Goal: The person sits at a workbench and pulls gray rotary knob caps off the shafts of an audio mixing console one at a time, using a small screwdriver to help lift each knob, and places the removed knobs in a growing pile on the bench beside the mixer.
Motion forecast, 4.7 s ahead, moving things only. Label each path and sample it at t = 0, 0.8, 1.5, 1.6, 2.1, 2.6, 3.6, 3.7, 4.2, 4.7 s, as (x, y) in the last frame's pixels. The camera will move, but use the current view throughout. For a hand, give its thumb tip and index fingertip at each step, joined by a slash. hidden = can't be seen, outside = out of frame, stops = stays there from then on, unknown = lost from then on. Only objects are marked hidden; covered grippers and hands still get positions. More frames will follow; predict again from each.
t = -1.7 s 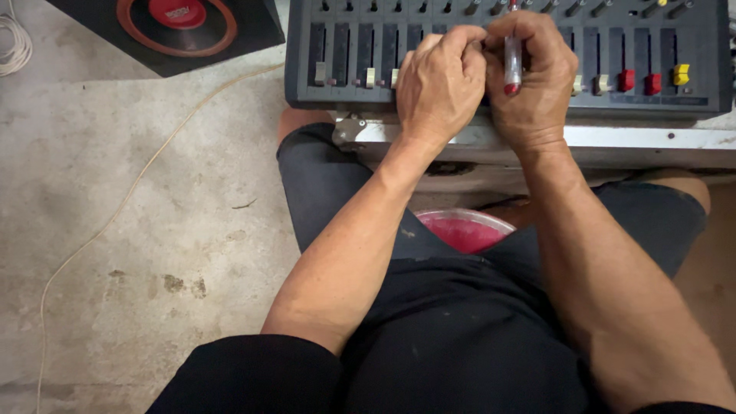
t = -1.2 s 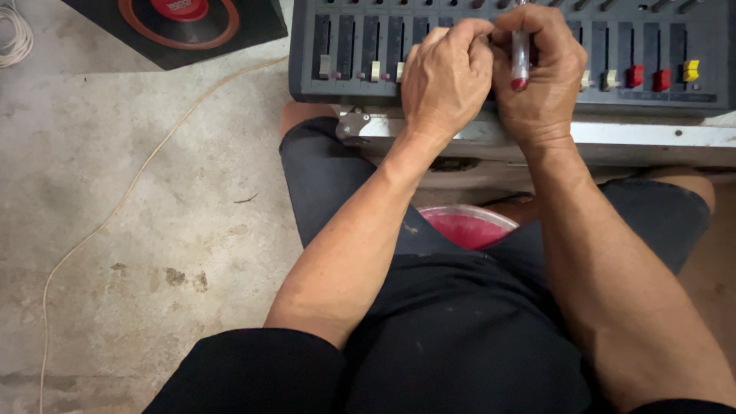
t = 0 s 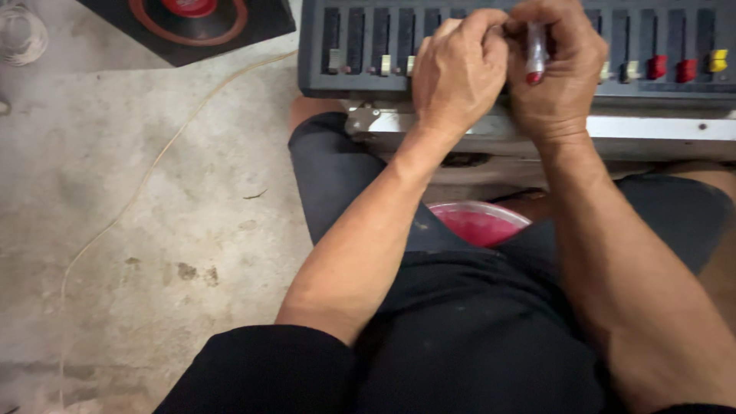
small screwdriver with clear handle and red ends: (536, 39) (553, 35) (535, 51) (531, 53) (522, 51) stops
left hand: (493, 29)/(499, 16) (509, 28)/(515, 8) (492, 35)/(480, 46) (488, 35)/(476, 50) (480, 36)/(481, 38) (485, 35)/(492, 28) stops
right hand: (509, 37)/(521, 29) (532, 39)/(539, 38) (512, 42)/(519, 36) (508, 42)/(512, 43) (506, 46)/(512, 39) (505, 44)/(509, 32) stops

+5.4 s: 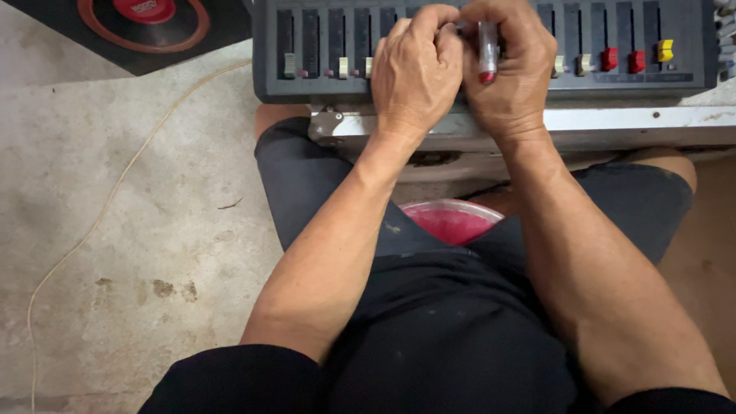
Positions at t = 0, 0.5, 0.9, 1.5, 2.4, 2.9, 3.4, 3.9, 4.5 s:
small screwdriver with clear handle and red ends: (488, 40) (539, 18) (569, 77) (532, 97) (571, 70) (535, 60) (548, 37) (547, 40) (531, 35)
gray knob cap: hidden (460, 35) (455, 35) (439, 47) (427, 52) (459, 27) (490, 33) (489, 27) outside
left hand: (448, 28)/(453, 17) (462, 41)/(462, 22) (459, 37)/(454, 19) (438, 42)/(439, 23) (422, 54)/(432, 38) (456, 25)/(461, 12) (502, 22)/outside (504, 7)/outside outside
right hand: (467, 38)/(472, 24) (543, 8)/(527, 1) (541, 62)/(550, 51) (496, 88)/(498, 72) (570, 61)/(552, 56) (498, 48)/(507, 29) (518, 24)/(520, 12) (509, 25)/(516, 15) (503, 17)/(512, 8)

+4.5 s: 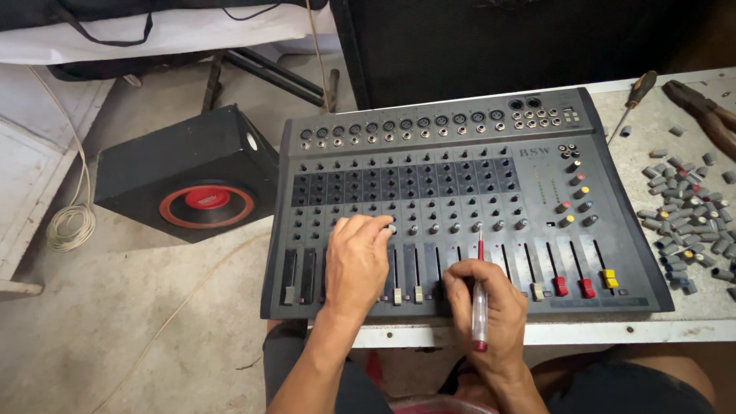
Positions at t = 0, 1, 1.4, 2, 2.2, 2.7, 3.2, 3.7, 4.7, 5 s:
small screwdriver with clear handle and red ends: (480, 294) (478, 294) (483, 295) (483, 296) (498, 302) (537, 287) (517, 286) (514, 284) (510, 292) (538, 290)
left hand: (387, 231)/(388, 219) (392, 235)/(396, 225) (395, 233)/(393, 224) (400, 238)/(390, 220) (422, 249)/(414, 234) (480, 275)/(472, 267) (474, 272)/(469, 263) (473, 275)/(469, 263) (462, 277)/(456, 271) (478, 272)/(469, 261)
right hand: (452, 276)/(457, 271) (452, 276)/(456, 269) (455, 278)/(461, 271) (456, 278)/(461, 271) (466, 277)/(475, 271) (518, 257)/(515, 243) (495, 257)/(503, 251) (492, 254)/(499, 251) (493, 263)/(490, 255) (516, 260)/(518, 252)

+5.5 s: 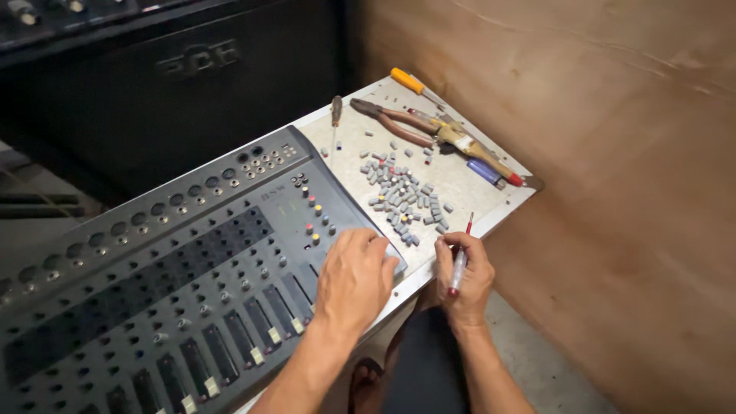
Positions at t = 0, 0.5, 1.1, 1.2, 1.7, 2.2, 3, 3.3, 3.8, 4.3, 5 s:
small screwdriver with clear handle and red ends: (461, 259) (436, 256) stops
left hand: (394, 261)/(386, 247) (388, 230)/(390, 222) (384, 207)/(392, 208) (382, 209)/(392, 208) (386, 214)/(387, 205) (393, 217)/(394, 206) (381, 206)/(393, 189) (372, 199)/(387, 188) (376, 197)/(386, 182) (371, 188)/(379, 183) (389, 202)/(389, 196)
right hand: (440, 241)/(447, 237) (419, 245)/(426, 233) (426, 243)/(428, 231) stops

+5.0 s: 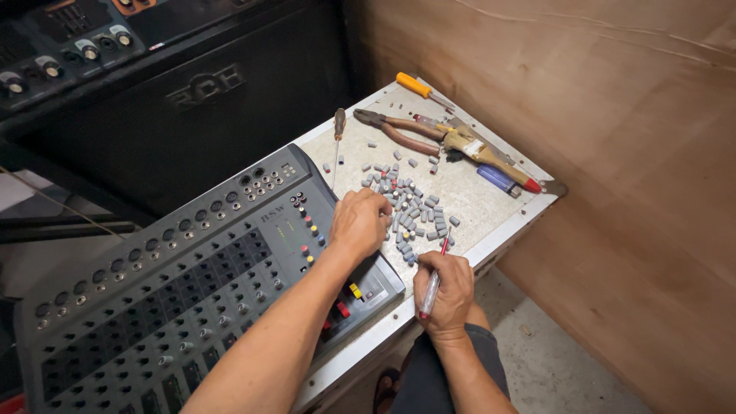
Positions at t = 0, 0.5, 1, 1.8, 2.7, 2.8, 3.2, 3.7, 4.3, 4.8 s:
small screwdriver with clear handle and red ends: (435, 279) (436, 279) (436, 279) (433, 279) (434, 280) (434, 280) (434, 281) (459, 241) (438, 221) (453, 218)
left hand: (387, 221)/(387, 214) (384, 226)/(405, 215) (384, 227)/(406, 218) (388, 239)/(412, 232) (390, 238)/(409, 229) (391, 237)/(410, 230) (388, 235)/(404, 233) (379, 228)/(395, 199) (380, 230)/(402, 203) (377, 228)/(393, 205)
right hand: (425, 267)/(424, 257) (425, 266)/(424, 257) (425, 266)/(424, 257) (423, 267)/(422, 258) (423, 268)/(421, 260) (424, 268)/(422, 260) (422, 267)/(421, 261) (442, 226)/(447, 219) (425, 220)/(424, 206) (438, 210)/(436, 204)

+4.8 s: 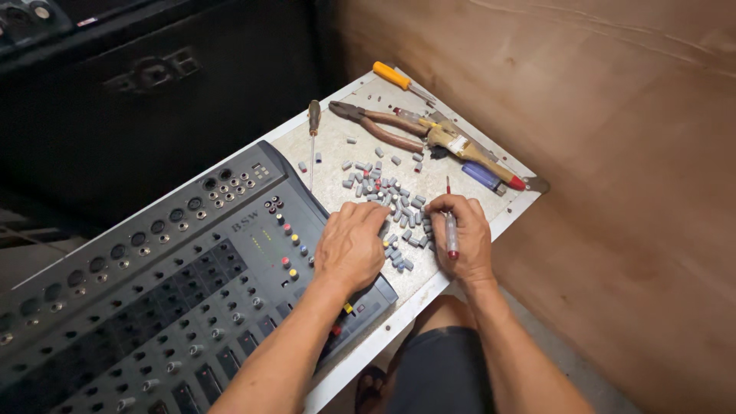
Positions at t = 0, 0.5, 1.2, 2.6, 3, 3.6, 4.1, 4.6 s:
right hand: (434, 214)/(432, 207) (420, 226)/(417, 209) (436, 212)/(435, 208) (436, 211)/(435, 195) (436, 212)/(437, 195) (434, 213)/(433, 196) (431, 212)/(431, 197) (440, 207)/(436, 199)

